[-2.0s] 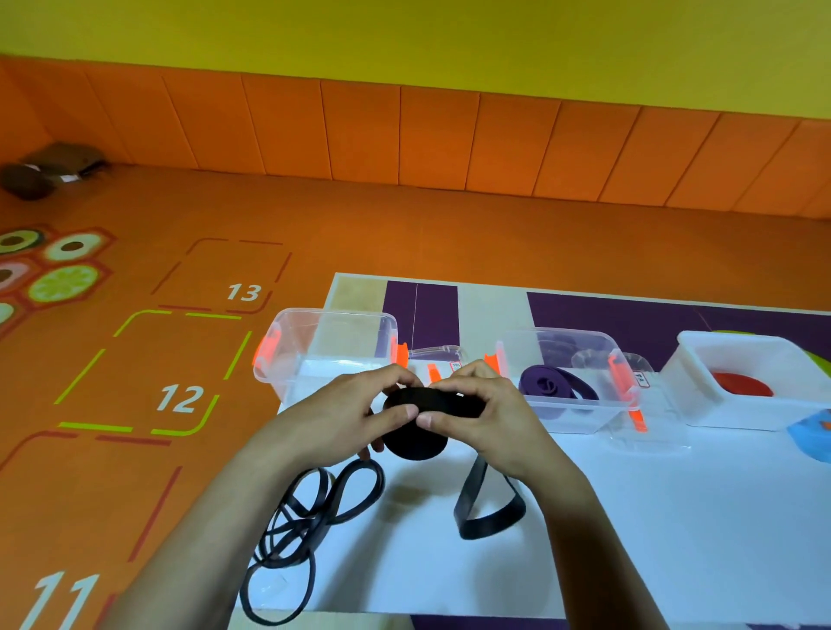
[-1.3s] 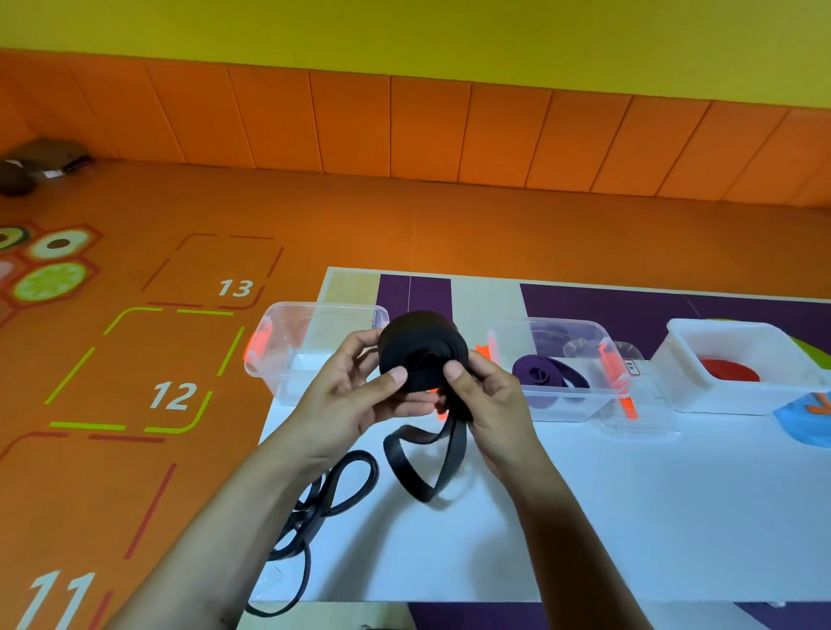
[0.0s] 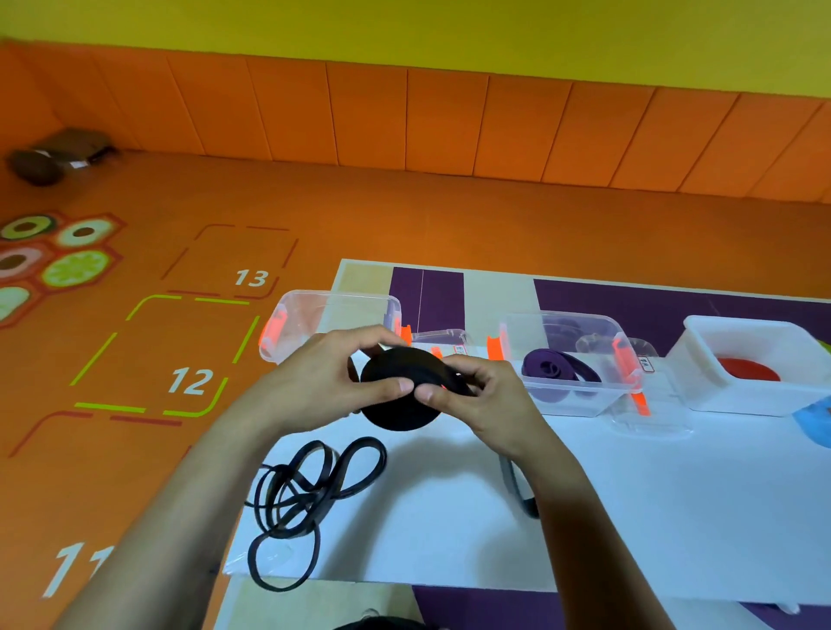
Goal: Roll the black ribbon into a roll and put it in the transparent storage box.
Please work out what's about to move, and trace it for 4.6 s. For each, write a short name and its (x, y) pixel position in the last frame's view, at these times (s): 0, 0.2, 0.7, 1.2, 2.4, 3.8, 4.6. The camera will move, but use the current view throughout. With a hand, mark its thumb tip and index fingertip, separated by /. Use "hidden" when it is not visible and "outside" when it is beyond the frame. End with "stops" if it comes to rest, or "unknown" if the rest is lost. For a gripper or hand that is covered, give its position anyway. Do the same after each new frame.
wide black ribbon: (405, 386) (419, 380) (434, 368) (432, 377) (363, 404) (344, 351) (350, 355)
left hand: (409, 381)/(408, 353) (408, 382)/(405, 365) (417, 378)/(418, 375) (411, 364)/(408, 354) (353, 393)/(349, 401) (330, 350)/(332, 357) (311, 398)/(319, 379)
right hand: (421, 390)/(419, 377) (428, 386)/(433, 374) (451, 371)/(449, 367) (441, 369)/(440, 357) (391, 383)/(385, 365) (344, 354)/(348, 359) (350, 395)/(349, 367)

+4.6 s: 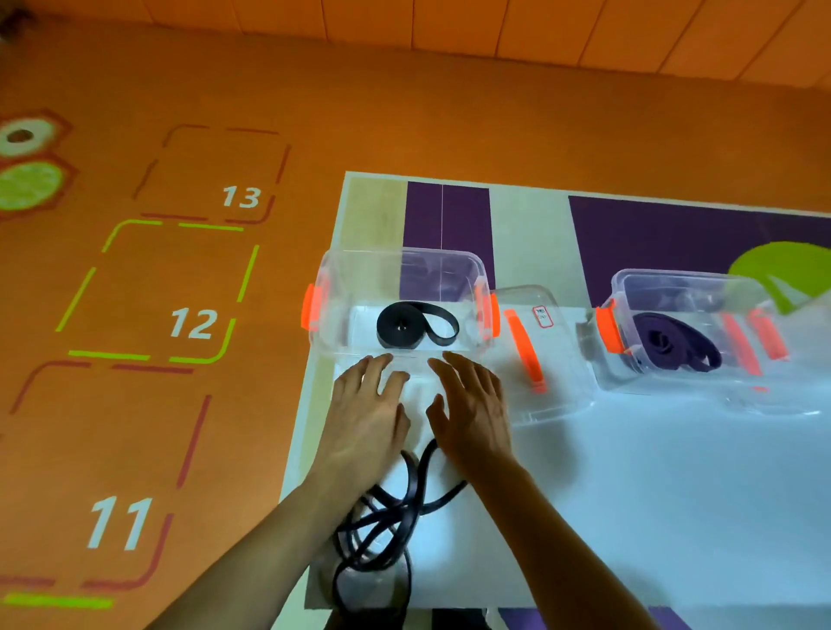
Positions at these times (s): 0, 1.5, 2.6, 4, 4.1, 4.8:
narrow black ribbon: (387, 522) (488, 544) (499, 521) (595, 566) (594, 568) (691, 604)
left hand: (394, 412)/(400, 382) (484, 540)/(481, 484) (590, 418)/(589, 403) (513, 483)/(510, 483) (525, 497)/(520, 493) (523, 563)/(525, 522)
right hand: (441, 402)/(437, 364) (668, 543)/(674, 526) (480, 561)/(483, 558) (654, 500)/(625, 474) (602, 487)/(580, 474) (569, 530)/(525, 551)

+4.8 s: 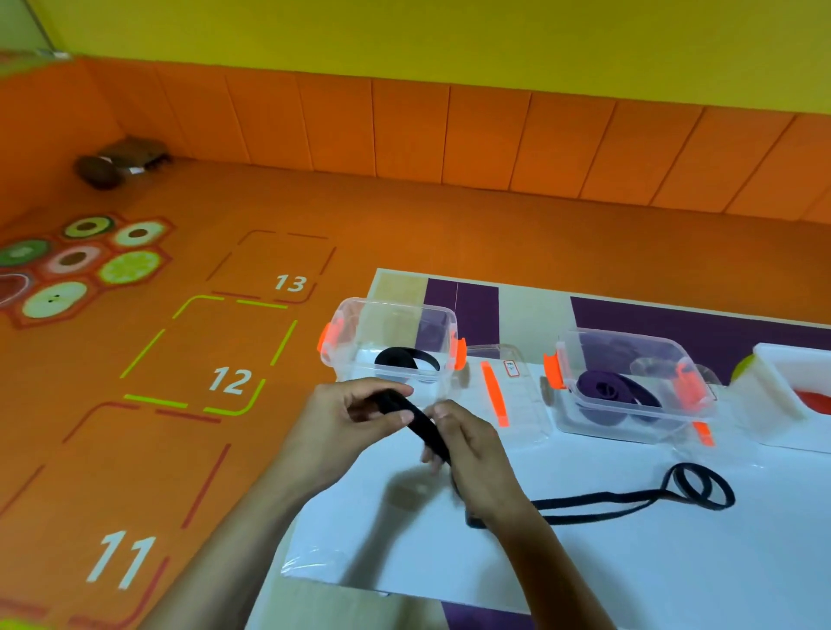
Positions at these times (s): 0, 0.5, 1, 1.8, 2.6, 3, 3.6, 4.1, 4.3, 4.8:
narrow black ribbon: (545, 507) (556, 508) (554, 511) (434, 420) (429, 442) (419, 415) (399, 447) (434, 413) (436, 415) (428, 403)
left hand: (409, 417)/(412, 393) (406, 425)/(410, 395) (400, 399)/(393, 398) (412, 410)/(408, 409) (410, 423)/(414, 442) (413, 401)/(420, 409) (414, 436)/(414, 448) (428, 403)/(433, 412) (426, 410)/(432, 422) (414, 398)/(416, 394)
right hand: (438, 404)/(420, 431) (430, 420)/(421, 414) (420, 410)/(412, 398) (422, 423)/(409, 408) (412, 442)/(399, 422) (404, 425)/(416, 414) (407, 461)/(395, 415) (416, 423)/(429, 411) (426, 428)/(422, 391) (421, 425)/(435, 408)

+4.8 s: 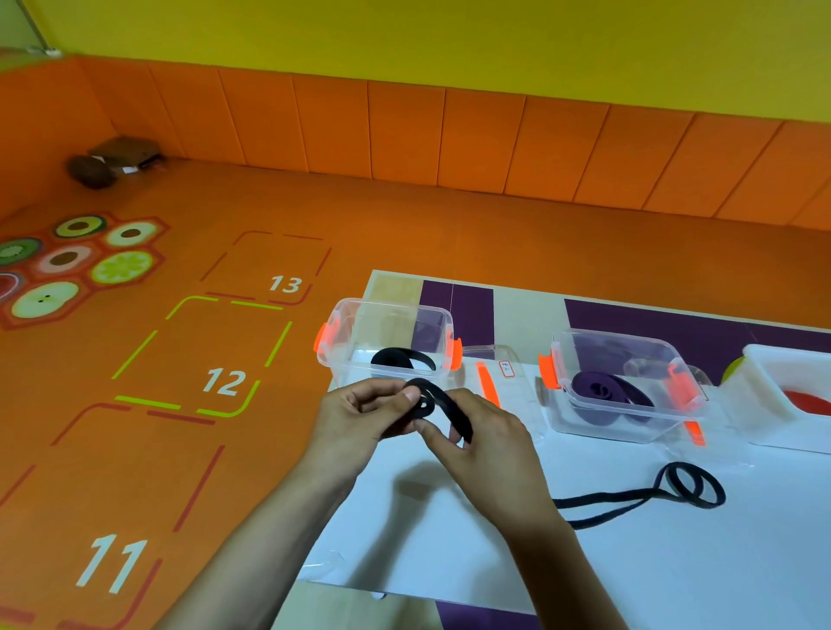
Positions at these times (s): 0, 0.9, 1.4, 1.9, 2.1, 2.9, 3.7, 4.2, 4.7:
narrow black ribbon: (426, 401) (431, 411) (441, 402) (434, 411) (433, 397) (438, 416) (442, 413) (449, 389) (437, 418)
left hand: (412, 397)/(413, 393) (425, 412)/(432, 400) (436, 404)/(440, 406) (420, 413)/(426, 400) (421, 400)/(427, 387) (421, 417)/(428, 406) (425, 416)/(435, 403) (436, 406)/(438, 390) (427, 422)/(431, 416)
right hand: (419, 423)/(433, 407) (425, 426)/(436, 371) (430, 417)/(440, 379) (430, 439)/(433, 383) (457, 405)/(443, 394) (448, 417)/(442, 402) (448, 422)/(446, 403) (469, 398)/(464, 381) (450, 431)/(447, 405)

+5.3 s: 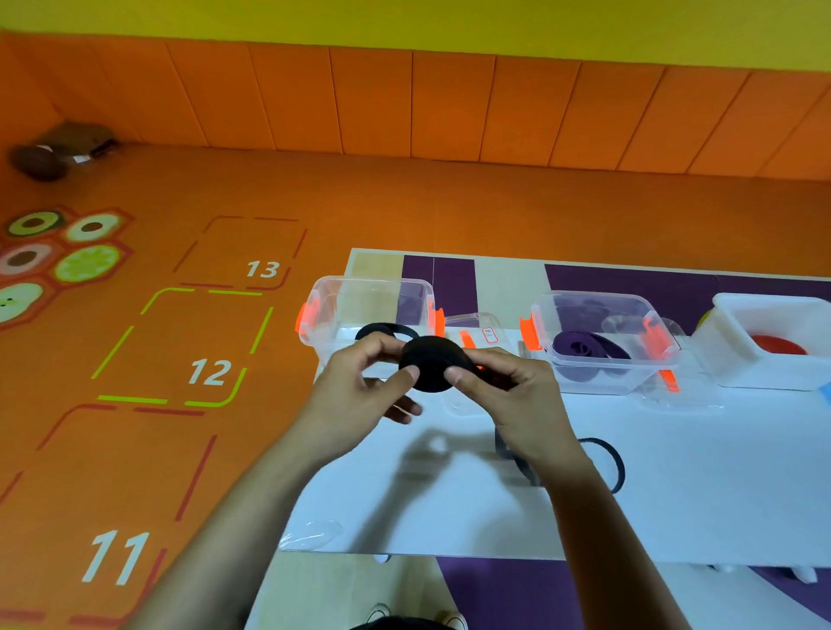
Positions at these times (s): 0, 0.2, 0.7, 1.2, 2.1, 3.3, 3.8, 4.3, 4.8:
narrow black ribbon: (432, 362) (421, 377) (432, 354) (424, 378) (426, 360) (421, 380) (423, 348) (414, 379) (434, 351)
left hand: (410, 368)/(413, 355) (420, 383)/(430, 365) (411, 355)/(410, 344) (412, 384)/(419, 357) (404, 364)/(402, 354) (409, 377)/(413, 354) (396, 342)/(399, 338) (395, 373)/(399, 362) (404, 344)/(407, 343)
right hand: (451, 374)/(445, 352) (436, 389)/(432, 368) (449, 368)/(448, 352) (438, 385)/(432, 364) (451, 368)/(448, 347) (447, 385)/(441, 361) (455, 363)/(451, 351) (438, 384)/(435, 362) (464, 364)/(467, 384)

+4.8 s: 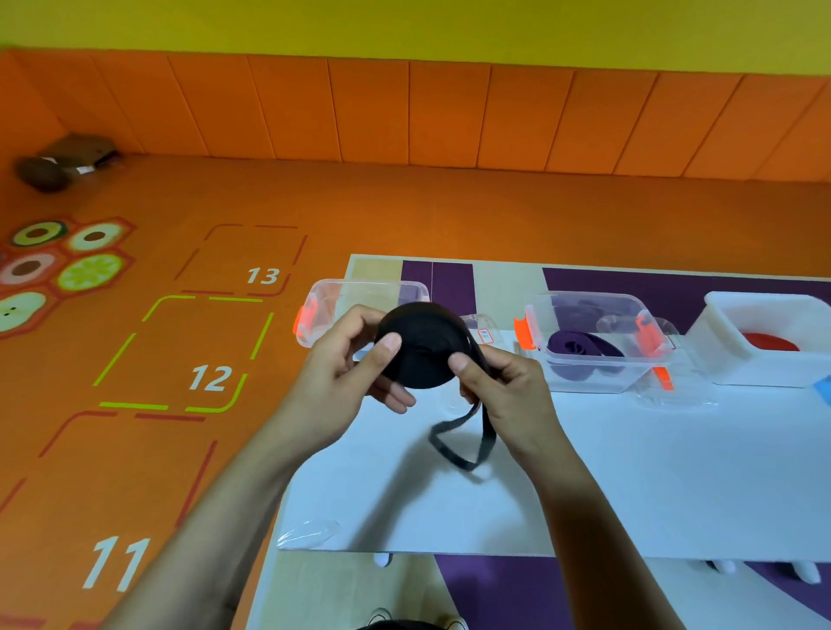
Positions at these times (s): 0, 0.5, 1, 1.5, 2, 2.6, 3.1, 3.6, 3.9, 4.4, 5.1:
narrow black ribbon: (422, 344) (406, 359) (399, 361) (344, 308) (326, 307) (339, 302) (337, 307) (389, 345) (393, 359) (416, 386) (415, 380)
left hand: (393, 337)/(396, 337) (375, 348)/(371, 358) (372, 332)/(382, 335) (304, 288)/(310, 293) (286, 292)/(293, 296) (295, 289)/(302, 292) (296, 292)/(302, 290) (373, 330)/(378, 323) (372, 343)/(380, 342) (403, 366)/(410, 360) (397, 373)/(393, 372)
right hand: (451, 357)/(454, 375) (436, 351)/(424, 346) (443, 360)/(430, 361) (442, 436)/(432, 431) (515, 394)/(504, 376) (459, 449)/(455, 436) (508, 415)/(510, 402) (461, 330)/(453, 316) (415, 343)/(405, 331) (422, 360)/(417, 355) (444, 359)/(437, 353)

